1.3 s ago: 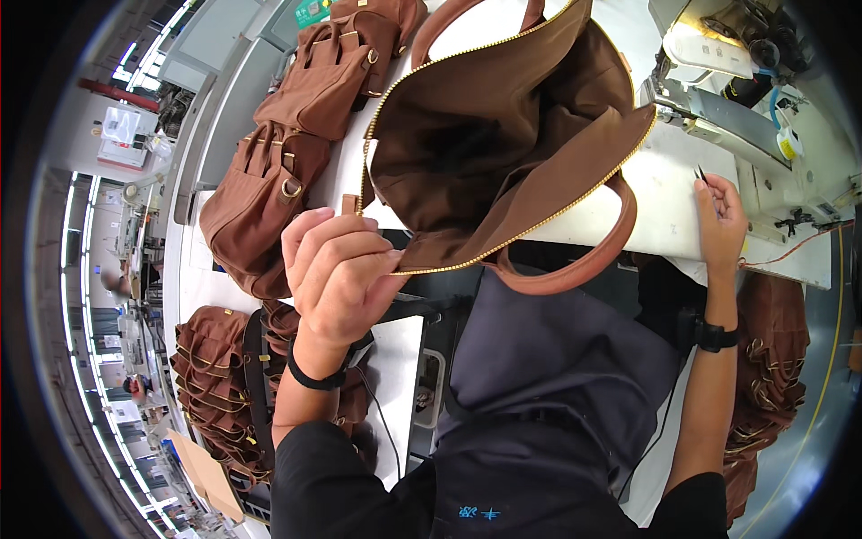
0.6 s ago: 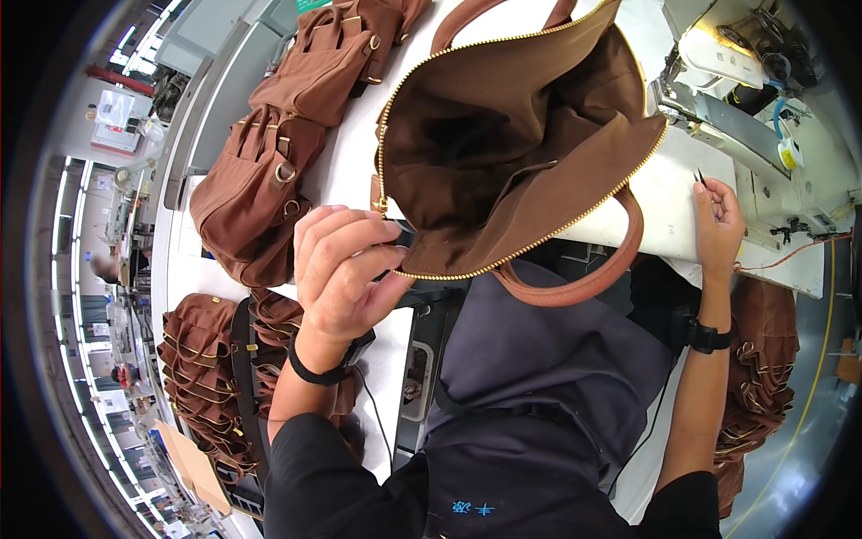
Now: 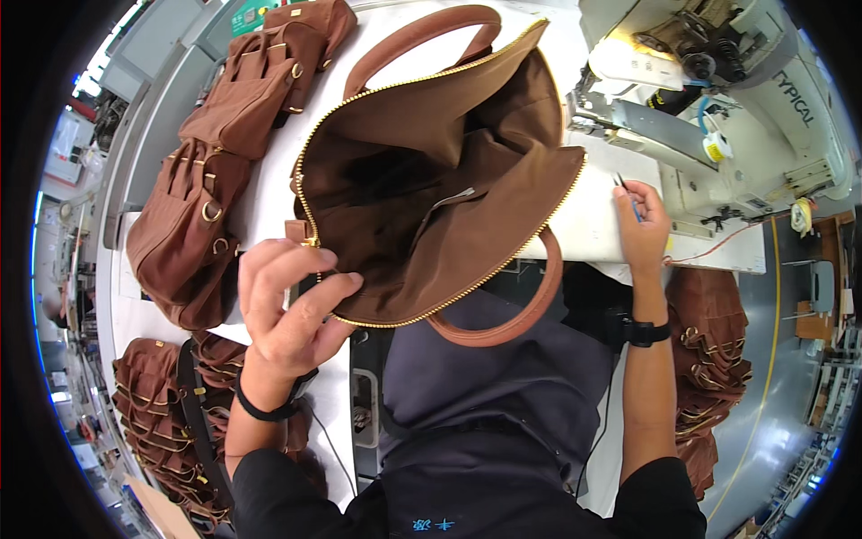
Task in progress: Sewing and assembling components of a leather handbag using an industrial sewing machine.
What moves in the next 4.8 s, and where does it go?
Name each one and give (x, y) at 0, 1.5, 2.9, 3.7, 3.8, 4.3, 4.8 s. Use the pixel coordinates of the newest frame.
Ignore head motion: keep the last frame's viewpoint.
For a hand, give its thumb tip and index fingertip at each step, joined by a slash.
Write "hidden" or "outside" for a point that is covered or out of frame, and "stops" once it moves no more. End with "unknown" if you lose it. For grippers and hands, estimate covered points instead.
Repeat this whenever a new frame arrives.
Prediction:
brown leather handbag: (434, 189) (421, 102) outside hidden hidden hidden hidden
brown leather handbag: (181, 236) (181, 236) (181, 236) (181, 236) (181, 236) (194, 216) (128, 231)
blue thread snips: (632, 202) (629, 204) (631, 212) (623, 168) (622, 170) (623, 176) (625, 179)
left hand: (359, 304)/(347, 278) (327, 72)/(313, 102) (542, 41)/(525, 4) (295, 151)/(282, 118) (229, 136)/(206, 116) (188, 170)/(181, 163) (83, 172)/(85, 154)
right hand: (617, 192)/(623, 187) (612, 198)/(619, 193) (617, 211)/(624, 207) (614, 176)/(623, 161) (615, 177)/(622, 162) (620, 186)/(625, 173) (625, 188)/(626, 180)

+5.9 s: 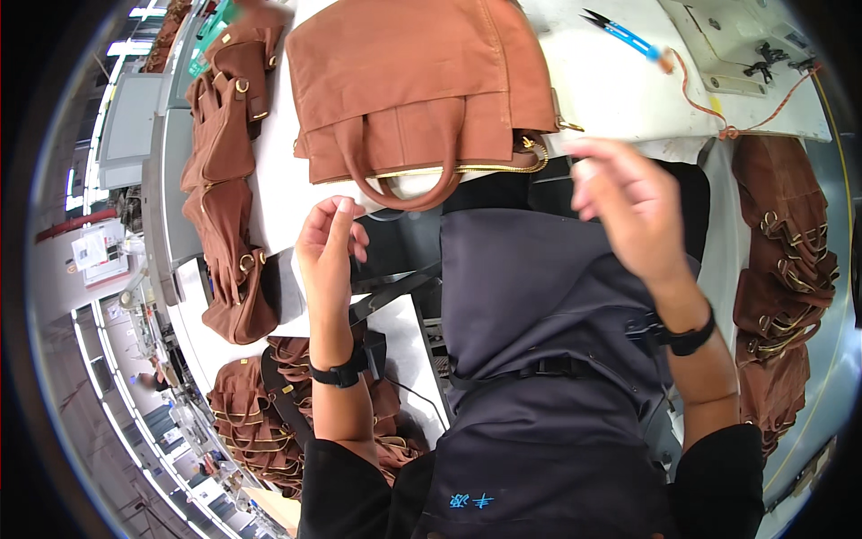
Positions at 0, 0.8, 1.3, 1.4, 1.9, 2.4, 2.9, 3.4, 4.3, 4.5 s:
brown leather handbag: (415, 92) (400, 77) (390, 101) (399, 101) (414, 187) (408, 191) (365, 178) (356, 137) stops
left hand: (345, 205)/(355, 206) (375, 130)/(451, 146) (441, 184)/(431, 154) (470, 245)/(488, 245) (226, 65)/(287, 6) (273, 92)/(306, 77) (256, 75)/(267, 40) (332, 7)/(324, 7) (338, 7)/(350, 3) (330, 11)/(342, 8)
right hand: (583, 169)/(567, 150) (495, 149)/(487, 163) (518, 95)/(528, 60) (512, 98)/(522, 62) (429, 30)/outside (417, 3)/outside (406, 15)/outside outside (385, 8)/(411, 8) (379, 13)/(412, 9)

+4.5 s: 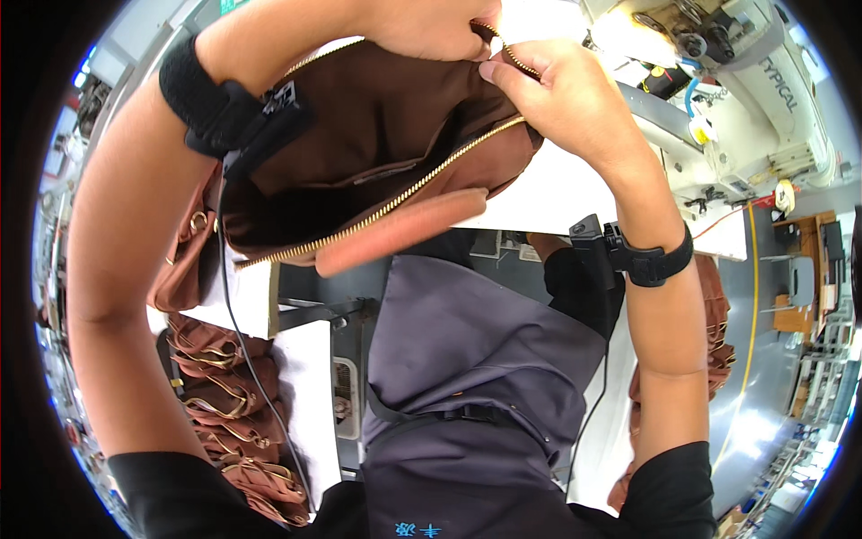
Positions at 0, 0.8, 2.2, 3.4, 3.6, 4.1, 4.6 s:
brown leather handbag: (377, 148) (390, 154) (392, 222) (378, 110) (399, 106) (390, 109) (455, 22)
left hand: (470, 46)/(467, 46) (487, 73)/(477, 56) (459, 102)/(471, 67) (363, 185)/(412, 165) (336, 139)/(402, 129) (348, 158)/(376, 130) (485, 6)/(499, 8)
right hand: (488, 69)/(502, 79) (496, 73)/(504, 85) (507, 114)/(523, 121) (473, 153)/(471, 125) (480, 169)/(496, 129) (554, 209)/(574, 178) (625, 89)/(618, 76)

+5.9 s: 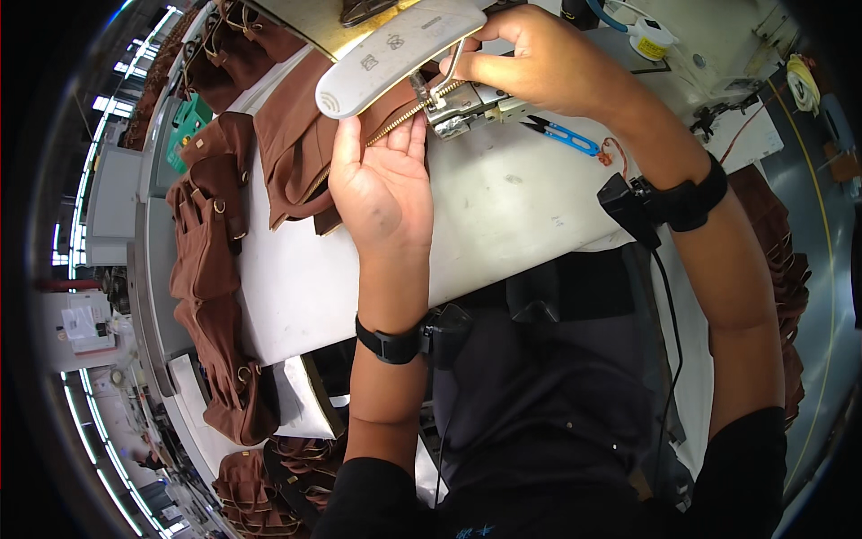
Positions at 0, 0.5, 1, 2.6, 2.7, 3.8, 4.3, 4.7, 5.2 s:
brown leather handbag: (310, 135) (317, 132) (319, 131) (332, 117) (332, 117) (335, 125) (338, 123) (327, 119) (324, 112)
left hand: (336, 109)/(362, 76) (344, 121)/(376, 92) (350, 133)/(376, 100) (404, 77)/(406, 50) (403, 77)/(403, 50) (419, 113)/(445, 100) (421, 128)/(451, 141) (448, 156)/(415, 152) (413, 141)/(405, 151)
right hand: (456, 68)/(471, 71) (460, 87)/(467, 94) (457, 101)/(469, 102) (441, 58)/(448, 50) (443, 57)/(453, 52) (449, 71)/(475, 54) (454, 72)/(480, 56) stops

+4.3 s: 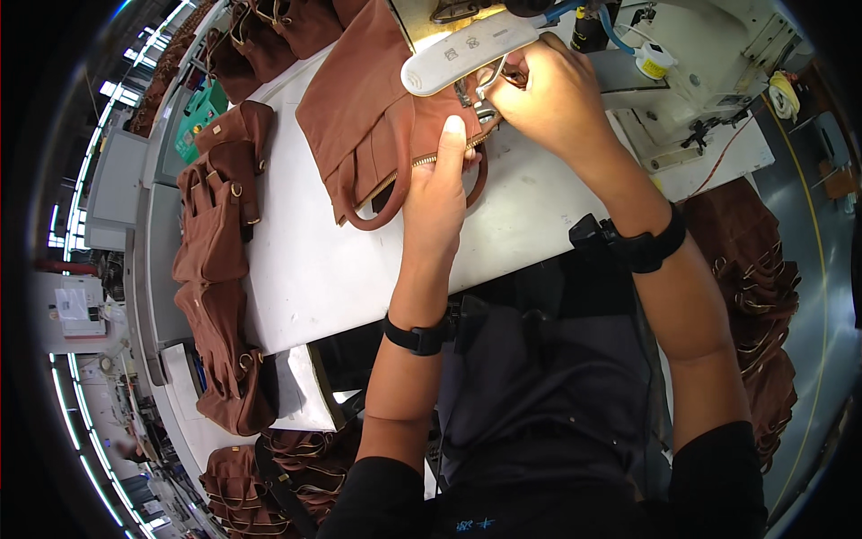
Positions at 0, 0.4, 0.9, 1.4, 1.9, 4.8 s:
brown leather handbag: (374, 115) (368, 108) (364, 101) (358, 89) (362, 85) (371, 110)
left hand: (451, 126)/(476, 140) (478, 151)/(449, 145) (445, 136)/(437, 144) (422, 115)/(421, 112) (406, 124)/(396, 116) (437, 148)/(464, 120)

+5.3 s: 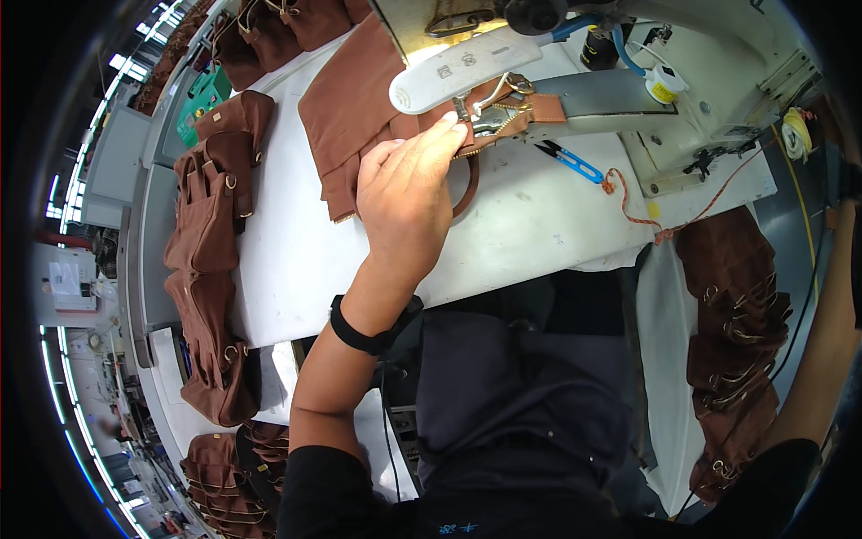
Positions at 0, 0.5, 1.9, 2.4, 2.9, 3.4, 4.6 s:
left hand: (437, 156)/(461, 132) (433, 155)/(460, 130) (419, 162)/(454, 125) (429, 173)/(458, 135) (433, 165)/(458, 133) (437, 158)/(456, 131) (446, 148)/(456, 130)

